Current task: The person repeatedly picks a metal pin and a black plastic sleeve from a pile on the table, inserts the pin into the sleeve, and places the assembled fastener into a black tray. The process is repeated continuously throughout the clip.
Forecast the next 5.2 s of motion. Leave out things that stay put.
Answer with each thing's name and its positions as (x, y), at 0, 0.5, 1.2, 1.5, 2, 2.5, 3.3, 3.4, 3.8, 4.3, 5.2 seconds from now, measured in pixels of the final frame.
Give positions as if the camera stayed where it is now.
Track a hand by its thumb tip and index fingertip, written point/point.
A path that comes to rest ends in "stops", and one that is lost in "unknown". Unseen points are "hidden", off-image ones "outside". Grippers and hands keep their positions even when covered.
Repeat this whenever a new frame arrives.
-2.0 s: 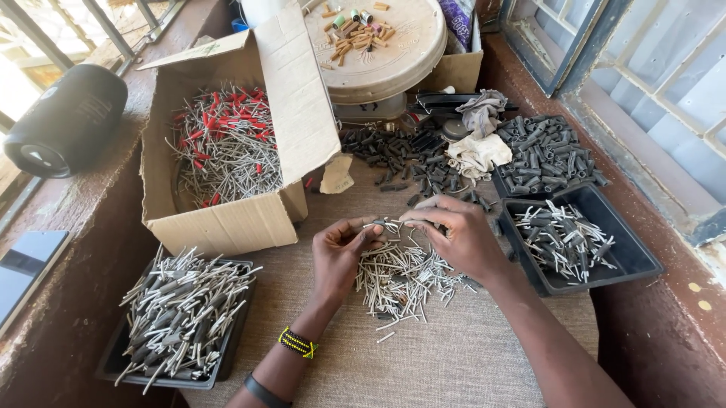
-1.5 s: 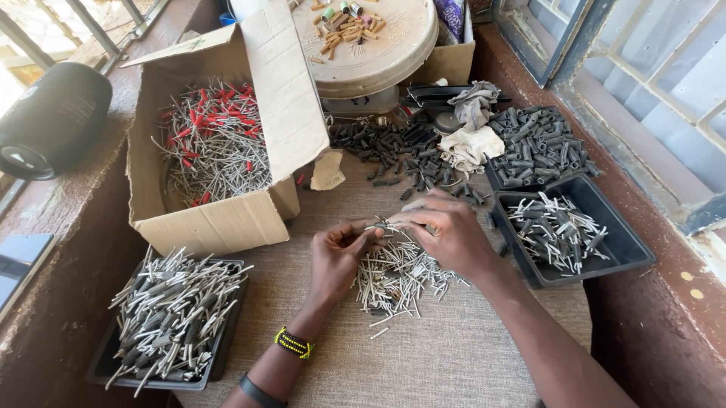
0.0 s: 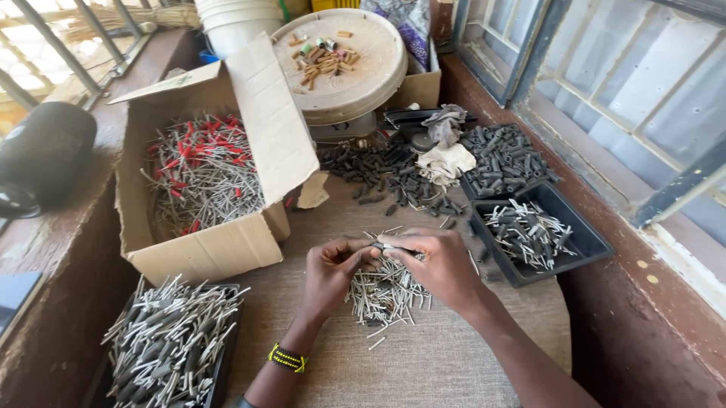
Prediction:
black plastic sleeve with pins: (378, 246) (514, 207) hidden hidden hidden hidden hidden hidden hidden hidden hidden
small bunch of metal pins: hidden hidden hidden hidden hidden (427, 271) (390, 189) (348, 167) (246, 154) hidden hidden
left hand: (379, 251)/(377, 241) (379, 257)/(381, 245) (378, 270)/(383, 258) (361, 270)/(382, 256) (351, 265)/(370, 254) (351, 262)/(367, 262) (354, 262)/(366, 261) (354, 262)/(366, 260) (354, 257)/(366, 259) (357, 260)/(367, 259) (339, 287)/(311, 257)
right hand: (391, 257)/(379, 243) (514, 215)/(516, 201) (434, 290)/(416, 276) (468, 273)/(457, 264) (419, 282)/(412, 268) (410, 284)/(390, 261) (385, 203)/(376, 177) (333, 185)/(324, 158) (249, 154)/(229, 152) (244, 137)/(198, 116) (429, 343)/(405, 259)

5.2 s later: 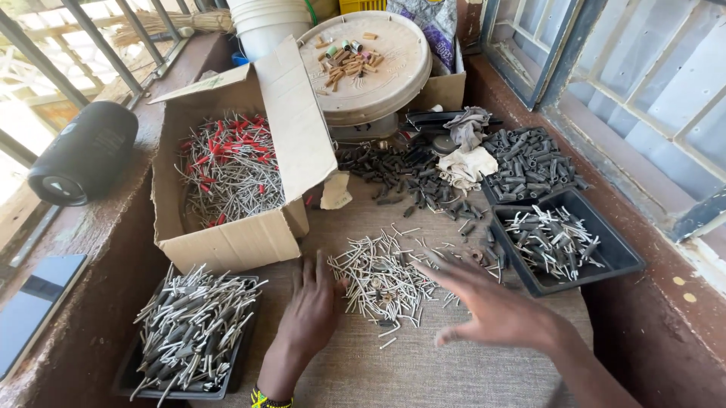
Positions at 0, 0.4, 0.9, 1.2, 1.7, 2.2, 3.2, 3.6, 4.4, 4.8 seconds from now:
pile of loose metal pins: (386, 280) (396, 278) (398, 279) (407, 282) (392, 273) stops
left hand: (350, 285)/(324, 254) (356, 281)/(347, 244) (387, 293)/(358, 255) (401, 268)/(392, 232) (361, 257)/(381, 254) (362, 248)/(371, 250) (368, 235)/(368, 236) (375, 226)/(370, 229) (347, 209)/(350, 205) (357, 212)/(359, 207)
right hand: (435, 346)/(415, 260) (437, 308)/(434, 247) (424, 312)/(419, 257) (443, 327)/(464, 273) (414, 239)/(399, 222) (387, 258)/(389, 254) (391, 196)/(392, 190) (390, 206)/(391, 201) (393, 200)/(397, 196) (390, 205)/(393, 199)

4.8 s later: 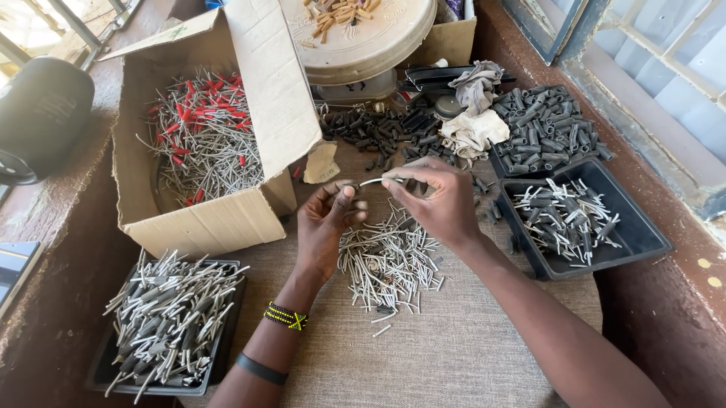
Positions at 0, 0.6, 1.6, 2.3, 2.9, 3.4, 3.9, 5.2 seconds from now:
black plastic sleeve: (353, 188) (356, 191) (357, 192) (356, 191) (356, 190) (359, 192) (372, 201) (361, 191)
metal pin: hidden hidden hidden hidden hidden (392, 222) (387, 202) hidden
left hand: (350, 191)/(353, 185) (351, 195)/(353, 186) (353, 195)/(358, 188) (352, 194)/(359, 188) (351, 193)/(359, 187) (355, 196)/(362, 188) (372, 204)/(376, 195) (357, 192)/(367, 187)
right hand: (387, 184)/(391, 177) (422, 228)/(414, 221) (418, 221)/(411, 215) (411, 264)/(404, 251) (418, 272)/(413, 264) (406, 228)/(399, 219) (395, 200)/(386, 196) (461, 256)/(452, 236)

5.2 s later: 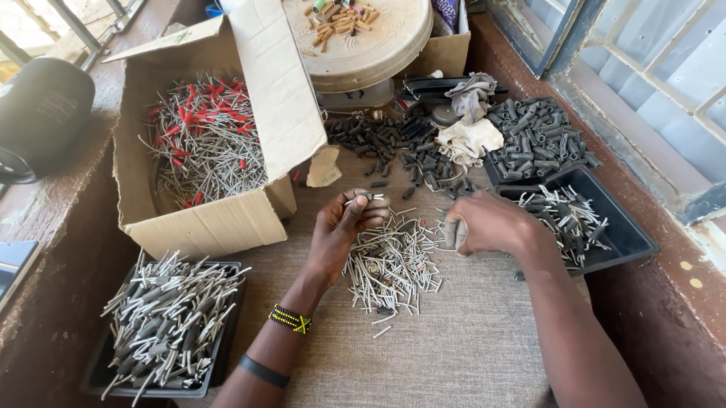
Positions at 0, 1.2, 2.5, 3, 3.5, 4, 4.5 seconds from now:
black plastic sleeve: (364, 196) (374, 205) (379, 209) (382, 210) (377, 204) (376, 201) (382, 208)
left hand: (361, 197)/(371, 192) (372, 209)/(377, 202) (377, 211)/(379, 205) (380, 215)/(379, 210) (372, 206)/(375, 203) (371, 203)/(376, 199) (378, 210)/(382, 205)
right hand: (461, 260)/(451, 241) (404, 203)/(397, 194) (403, 211)/(401, 202) (404, 213)/(401, 206) (407, 199)/(402, 195) (403, 202)/(401, 197) (396, 212)/(398, 201)

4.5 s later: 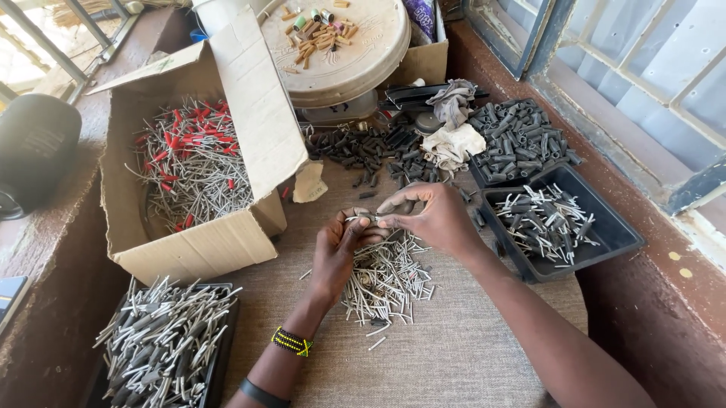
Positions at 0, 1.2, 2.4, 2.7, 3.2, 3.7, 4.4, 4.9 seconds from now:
right hand: (381, 221)/(382, 210) (415, 229)/(416, 218) (389, 219)/(386, 209) (395, 225)/(391, 211) (425, 271)/(432, 267) (418, 241)/(422, 229) (393, 222)/(387, 218) (400, 224)/(388, 210)

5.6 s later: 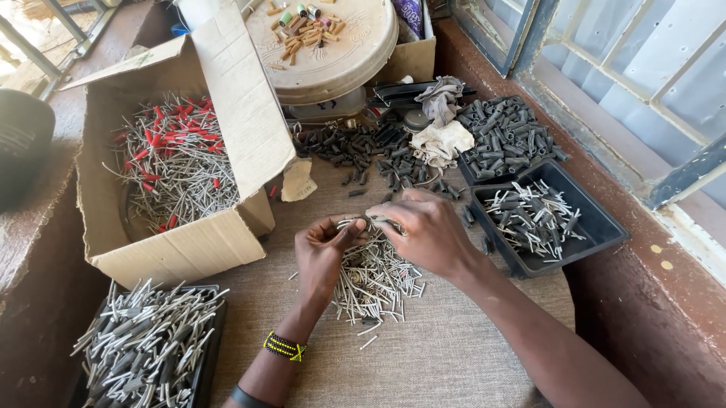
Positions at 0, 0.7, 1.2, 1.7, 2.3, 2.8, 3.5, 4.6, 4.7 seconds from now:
black plastic sleeve: (365, 221) (438, 212) (549, 190) hidden hidden hidden hidden hidden hidden
left hand: (364, 225)/(358, 220) (374, 231)/(372, 223) (326, 234)/(351, 223) (380, 243)/(385, 239) (370, 229)/(372, 216) (368, 229)/(374, 220) (356, 219)/(361, 211) (370, 220)/(375, 214) (372, 220)/(377, 215)
right hand: (380, 221)/(372, 212) (462, 229)/(456, 218) (552, 204)/(548, 184) (403, 243)/(395, 243) (409, 256)/(396, 242) (393, 228)/(386, 220) (397, 217)/(394, 205) (404, 207)/(402, 196) (394, 211)/(391, 203)

